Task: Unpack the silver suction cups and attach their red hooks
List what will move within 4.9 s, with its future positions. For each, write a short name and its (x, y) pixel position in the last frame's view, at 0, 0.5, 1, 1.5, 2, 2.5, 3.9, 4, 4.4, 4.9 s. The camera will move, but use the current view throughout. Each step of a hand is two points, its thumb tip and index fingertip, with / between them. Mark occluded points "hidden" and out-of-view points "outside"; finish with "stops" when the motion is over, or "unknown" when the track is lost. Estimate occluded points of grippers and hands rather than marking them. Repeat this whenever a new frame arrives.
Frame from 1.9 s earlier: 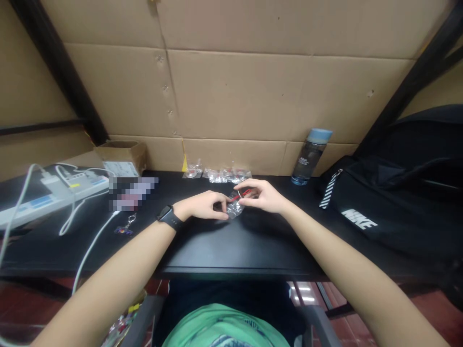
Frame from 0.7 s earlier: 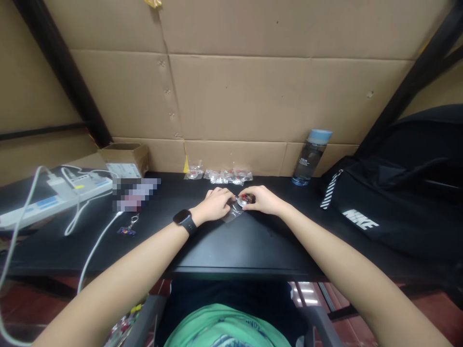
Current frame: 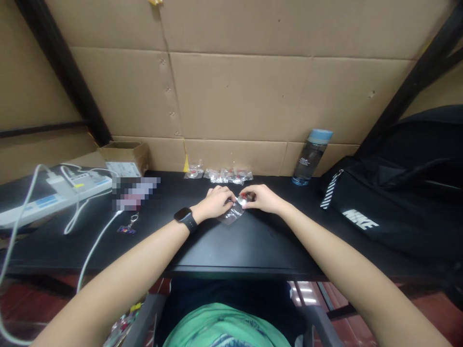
silver suction cup with red hook: (243, 200) (241, 200) (239, 202) (238, 207) (237, 206) (235, 206) (233, 210) (231, 210) stops
right hand: (243, 208)/(240, 197) (242, 207)/(240, 199) (242, 203)/(236, 195) (241, 204)/(237, 198) (245, 201)/(240, 195) (244, 204)/(239, 198) (239, 212)/(232, 201) (238, 212)/(231, 200) (237, 215)/(229, 202) (237, 216)/(227, 201)

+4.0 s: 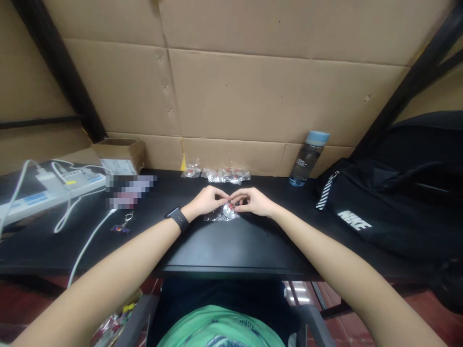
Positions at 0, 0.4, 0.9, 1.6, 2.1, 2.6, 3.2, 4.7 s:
silver suction cup with red hook: (229, 210) (227, 210) (225, 211) (223, 211) (222, 209) stops
left hand: (229, 201)/(231, 200) (228, 200)/(231, 199) (228, 202)/(231, 201) (226, 201)/(229, 200) (223, 200)/(228, 199) (220, 197)/(222, 196) stops
right hand: (236, 212)/(229, 200) (235, 215)/(227, 202) (235, 216)/(225, 200) (231, 214)/(225, 201) (229, 212)/(225, 201) (229, 212)/(221, 206) stops

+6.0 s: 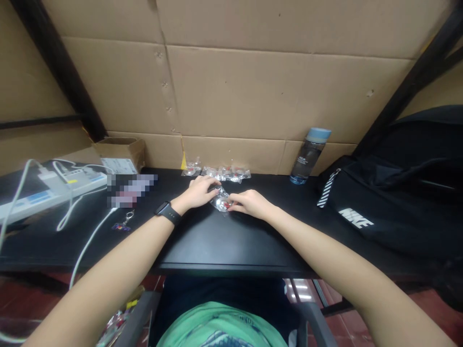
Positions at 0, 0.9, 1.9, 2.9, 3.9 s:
small clear plastic bag: (221, 201) (225, 199) (235, 195) stops
silver suction cup with red hook: (223, 203) (226, 201) (234, 196) (233, 193) (231, 198)
left hand: (218, 190)/(220, 186) (227, 209)/(228, 193) (233, 208)/(239, 191) (231, 186)/(230, 186) (228, 187)/(228, 187)
right hand: (229, 210)/(228, 205) (240, 208)/(232, 205) (242, 184)/(240, 184) (243, 181)/(243, 182) (242, 190)/(244, 185)

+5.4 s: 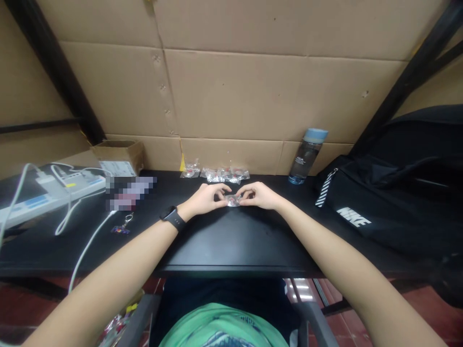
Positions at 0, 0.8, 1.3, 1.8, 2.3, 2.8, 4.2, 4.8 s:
small clear plastic bag: (232, 200) (232, 201) (232, 200) (232, 198) (228, 194) (215, 182) (189, 171) (193, 173)
silver suction cup with red hook: (232, 200) (232, 202) (232, 200) (232, 199) (228, 194) (214, 182) (189, 171) (193, 174)
left hand: (229, 203)/(232, 193) (223, 198)/(228, 197) (222, 201)/(228, 200) (230, 207)/(226, 207) (229, 203)/(231, 193) (209, 180)/(209, 181) (187, 165)/(185, 166) (197, 163)/(197, 162)
right hand: (241, 205)/(236, 197) (240, 200)/(236, 194) (245, 198)/(236, 196) (240, 202)/(232, 193) (237, 194)/(232, 195) (242, 189)/(237, 188) (241, 198)/(238, 198) (241, 198)/(238, 198)

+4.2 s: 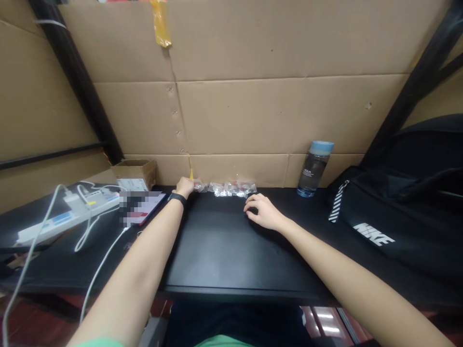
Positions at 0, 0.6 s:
left hand: (195, 180)/(193, 181) (204, 179)/(204, 178)

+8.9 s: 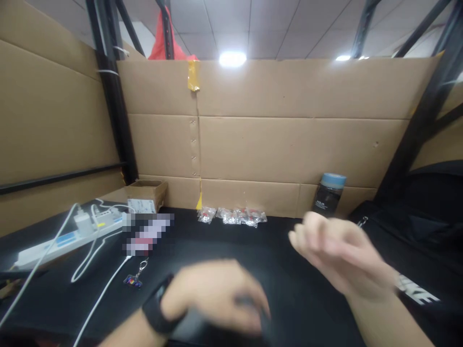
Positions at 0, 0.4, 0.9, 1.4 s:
small clear plastic bag: (206, 215) (206, 215) (206, 216) (219, 227)
silver suction cup with red hook: (206, 215) (206, 216) (205, 217) (218, 225)
left hand: (254, 310)/(263, 300) (212, 219)/(214, 209) (206, 222)/(200, 203) (217, 229)/(218, 226)

